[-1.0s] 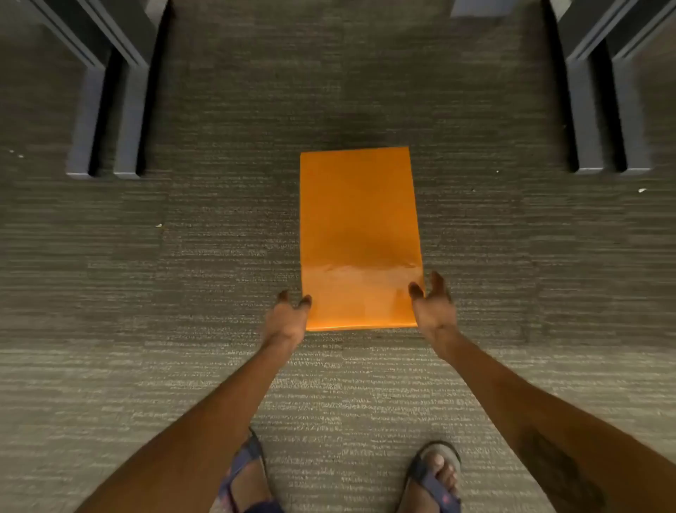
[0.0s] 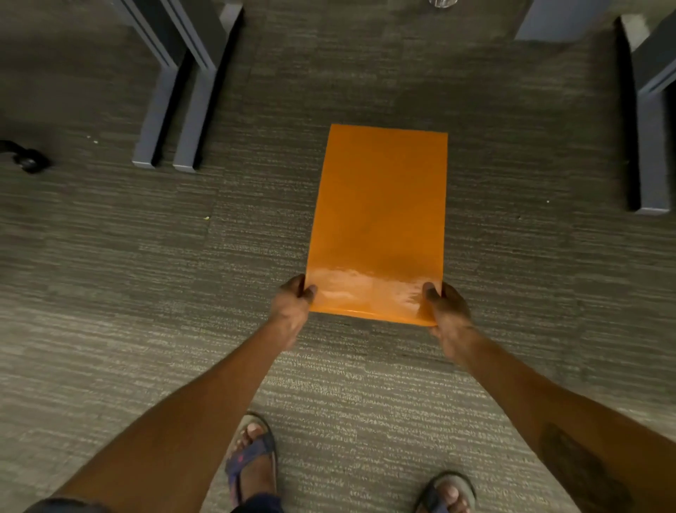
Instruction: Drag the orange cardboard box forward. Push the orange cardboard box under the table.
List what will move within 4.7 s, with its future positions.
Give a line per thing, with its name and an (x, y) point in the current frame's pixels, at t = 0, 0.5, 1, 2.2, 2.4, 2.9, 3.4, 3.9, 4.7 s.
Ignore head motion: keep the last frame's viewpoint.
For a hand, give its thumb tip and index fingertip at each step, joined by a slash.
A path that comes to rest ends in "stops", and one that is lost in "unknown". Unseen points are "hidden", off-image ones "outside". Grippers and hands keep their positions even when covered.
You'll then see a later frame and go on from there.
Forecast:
orange cardboard box: (380, 220) (332, 175) (307, 159) (298, 150) (298, 150) (300, 151) (294, 145) (248, 104) (219, 88)
left hand: (313, 286)/(314, 279) (272, 231)/(282, 233) (253, 205)/(259, 213) (245, 203)/(235, 190) (254, 202)/(243, 183) (254, 195)/(244, 190) (244, 184)/(247, 189) (200, 146)/(205, 151) (179, 125)/(176, 133)
right hand: (428, 282)/(423, 282) (376, 224)/(381, 223) (348, 204)/(352, 206) (332, 203)/(354, 191) (334, 202)/(354, 188) (333, 198)/(349, 194) (329, 192)/(333, 193) (283, 148)/(286, 150) (254, 125)/(259, 130)

